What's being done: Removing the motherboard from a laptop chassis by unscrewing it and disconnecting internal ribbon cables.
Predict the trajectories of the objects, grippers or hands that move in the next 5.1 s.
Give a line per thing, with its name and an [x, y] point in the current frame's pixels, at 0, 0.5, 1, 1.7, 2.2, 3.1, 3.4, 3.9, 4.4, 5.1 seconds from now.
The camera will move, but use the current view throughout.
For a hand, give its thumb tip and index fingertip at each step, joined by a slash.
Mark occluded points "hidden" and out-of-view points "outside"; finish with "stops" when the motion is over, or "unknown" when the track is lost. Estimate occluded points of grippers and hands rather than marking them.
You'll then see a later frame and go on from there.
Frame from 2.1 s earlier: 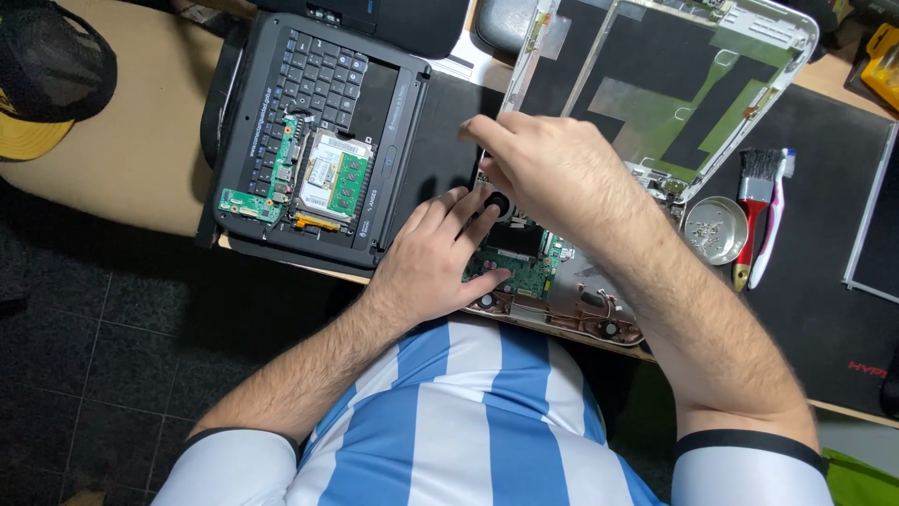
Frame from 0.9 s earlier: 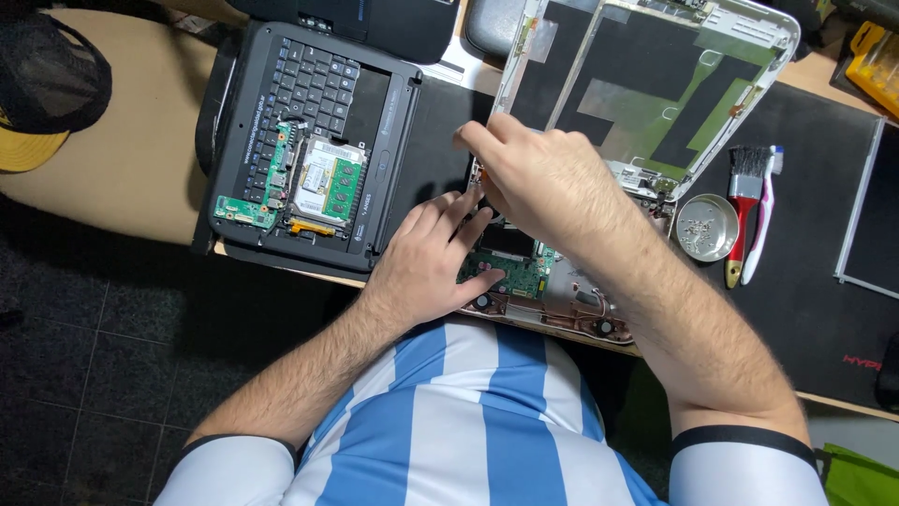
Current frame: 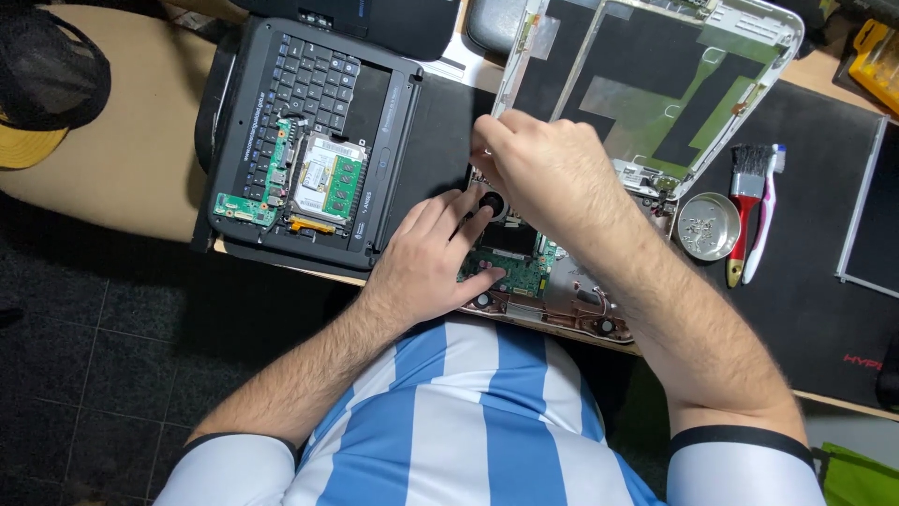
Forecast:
orange-handled screwdriver: [488, 173] [491, 173] [554, 179] [599, 217] [597, 217] [600, 215] [550, 212] [514, 212] [505, 217] hidden
left hand: [500, 270]/[492, 210] [501, 269]/[491, 210] [487, 224]/[484, 183] [490, 224]/[479, 179] [490, 222]/[488, 176] [493, 219]/[491, 174] [488, 225]/[491, 185] [487, 225]/[493, 189] [486, 223]/[492, 189] [500, 224]/[491, 189]
right hand: [491, 164]/[485, 144] [492, 179]/[479, 150] [543, 189]/[544, 172] [585, 209]/[599, 202] [583, 207]/[595, 203] [583, 206]/[592, 214] [545, 217]/[554, 191] [508, 218]/[510, 198] [497, 222]/[499, 204] [494, 223]/[485, 195]

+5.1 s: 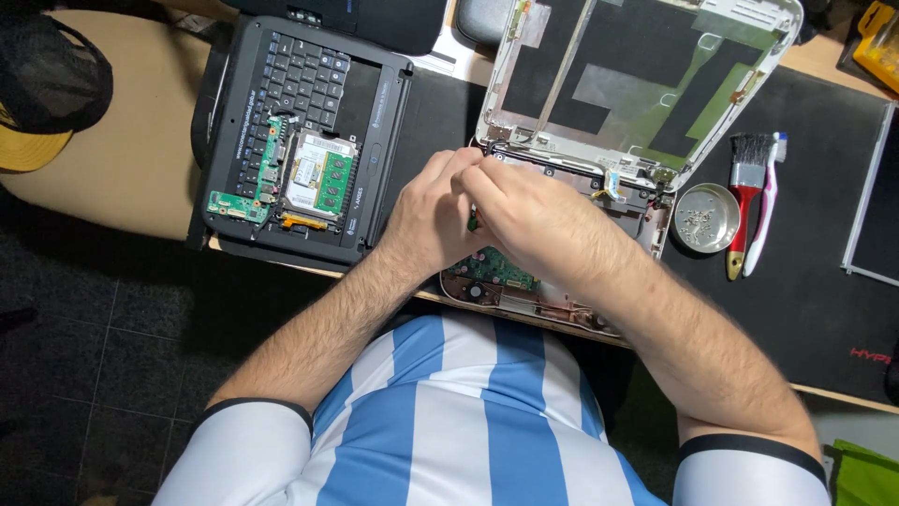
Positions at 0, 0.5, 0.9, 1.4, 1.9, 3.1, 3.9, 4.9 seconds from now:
orange-handled screwdriver: hidden hidden hidden hidden hidden hidden [603, 253] [543, 265]
small gray cooling fan: hidden hidden hidden hidden hidden hidden [518, 239] [298, 176]
left hand: [491, 217]/[481, 182] [486, 210]/[476, 188] [486, 216]/[471, 191] [477, 203]/[475, 185] [484, 212]/[475, 176] [489, 215]/[483, 172] [523, 256]/[521, 221] [315, 202]/[287, 158]
right hand: [483, 215]/[472, 187] [493, 201]/[473, 174] [472, 224]/[471, 179] [480, 213]/[481, 192] [472, 212]/[489, 182] [481, 214]/[487, 198] [575, 261]/[590, 219] [508, 253]/[528, 234]

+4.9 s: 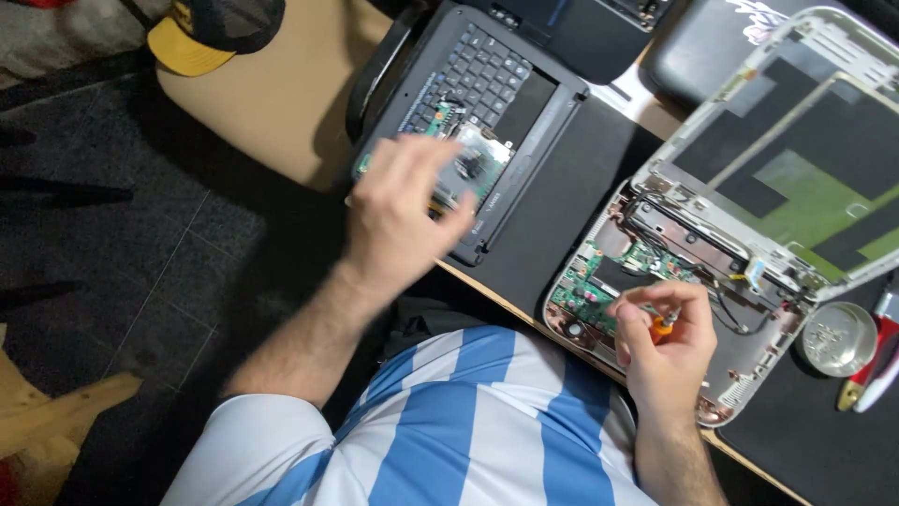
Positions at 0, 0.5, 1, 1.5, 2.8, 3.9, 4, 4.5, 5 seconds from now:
orange-handled screwdriver: [660, 327] [650, 347] [784, 433] [774, 445] [754, 410] [674, 367] [674, 365] [664, 367] [674, 358]
small gray cooling fan: [464, 166] [393, 138] stops
left hand: [464, 193]/[464, 147] [399, 158]/[378, 120] [632, 468]/[603, 454] outside [591, 354]/[600, 281] [588, 341]/[562, 305] [588, 342]/[564, 305] [587, 340]/[563, 306] [582, 338]/[578, 303]
right hand: [626, 303]/[652, 292] [620, 320]/[626, 318] [753, 391]/[764, 403] [752, 403]/[760, 415] [751, 409]/[780, 403] [650, 350]/[687, 348] [650, 348]/[686, 349] [639, 362]/[668, 339] [685, 373]/[660, 337]

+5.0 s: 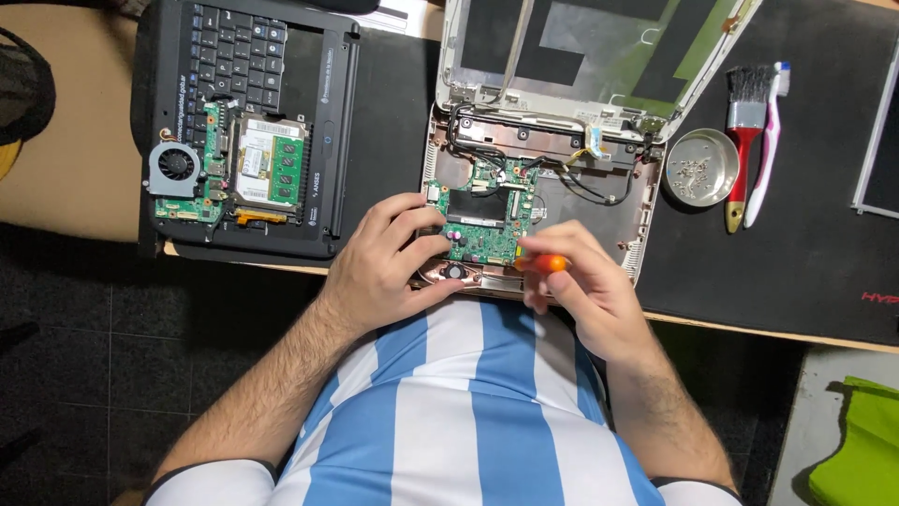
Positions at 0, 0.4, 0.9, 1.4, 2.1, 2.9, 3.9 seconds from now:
orange-handled screwdriver: [542, 263] [545, 262] [543, 279] [547, 266] [625, 242] [796, 188] [506, 139]
left hand: [466, 279]/[445, 248] [463, 277]/[447, 248] [465, 279]/[446, 249] [464, 277]/[446, 248] [466, 276]/[448, 248] [483, 264]/[462, 235] [514, 262]/[476, 173]
right hand: [554, 273]/[525, 248] [568, 265]/[531, 229] [542, 290]/[550, 263] [565, 262]/[527, 255] [677, 245]/[660, 216] [769, 173]/[771, 176] [493, 148]/[501, 101]

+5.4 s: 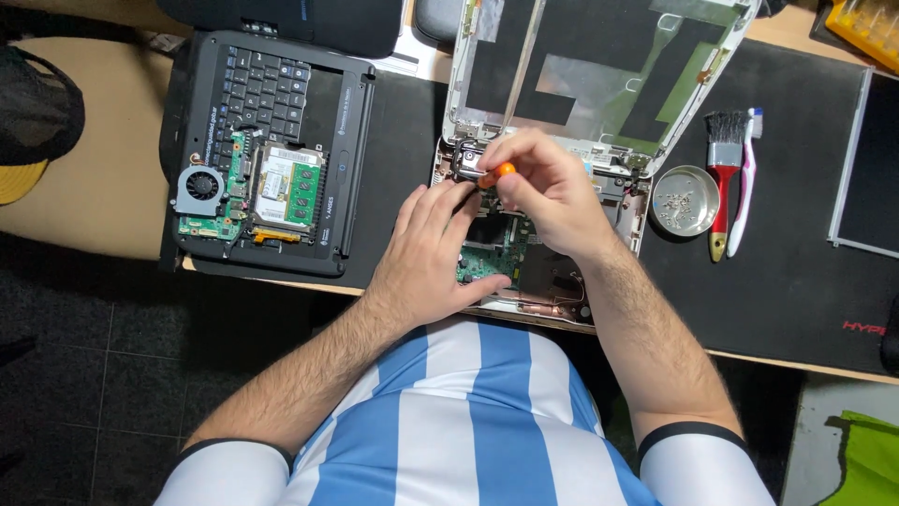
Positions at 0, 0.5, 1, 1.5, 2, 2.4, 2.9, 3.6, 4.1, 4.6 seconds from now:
orange-handled screwdriver: [494, 176] [501, 167] [504, 172] [496, 161] [509, 155] [503, 157] [511, 155] [771, 213] [646, 226] [478, 232]
left hand: [508, 278]/[479, 197] [509, 280]/[479, 198] [510, 282]/[480, 198] [508, 281]/[479, 198] [508, 276]/[481, 198] [508, 276]/[480, 198] [507, 277]/[480, 199] [474, 245]/[462, 222] [435, 261]/[448, 217] [425, 274]/[438, 202]
right hand: [495, 176]/[492, 163] [532, 147]/[493, 145] [505, 173]/[509, 150] [497, 163]/[482, 145] [521, 152]/[501, 129] [512, 156]/[496, 133] [525, 152]/[506, 129] [741, 201]/[742, 203] [614, 224]/[614, 220] [462, 251]/[478, 194]

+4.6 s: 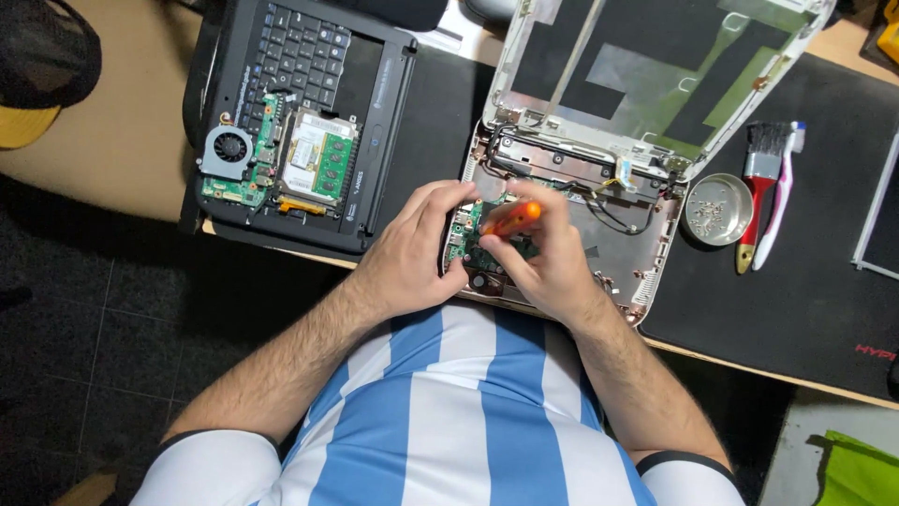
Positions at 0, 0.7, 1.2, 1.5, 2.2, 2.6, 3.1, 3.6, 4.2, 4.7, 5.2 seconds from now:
orange-handled screwdriver: [511, 221] [490, 241] [481, 254] [482, 260] [485, 274] [489, 267] [478, 259] [482, 267] [478, 256] [489, 243] [486, 249]
left hand: [450, 259]/[473, 186] [452, 274]/[477, 182] [456, 277]/[482, 190] [460, 278]/[483, 191] [455, 280]/[486, 195] [457, 275]/[488, 198] [454, 274]/[489, 199] [455, 281]/[489, 199] [453, 275]/[489, 198] [453, 273]/[489, 197] [455, 270]/[478, 232]
right hand: [492, 238]/[516, 181] [477, 250]/[490, 216] [471, 260]/[478, 240] [466, 273]/[464, 257] [473, 283]/[467, 272] [484, 265]/[474, 266] [490, 251]/[460, 257] [463, 287]/[467, 257] [463, 284]/[466, 238] [503, 244]/[484, 217] [499, 254]/[481, 227]

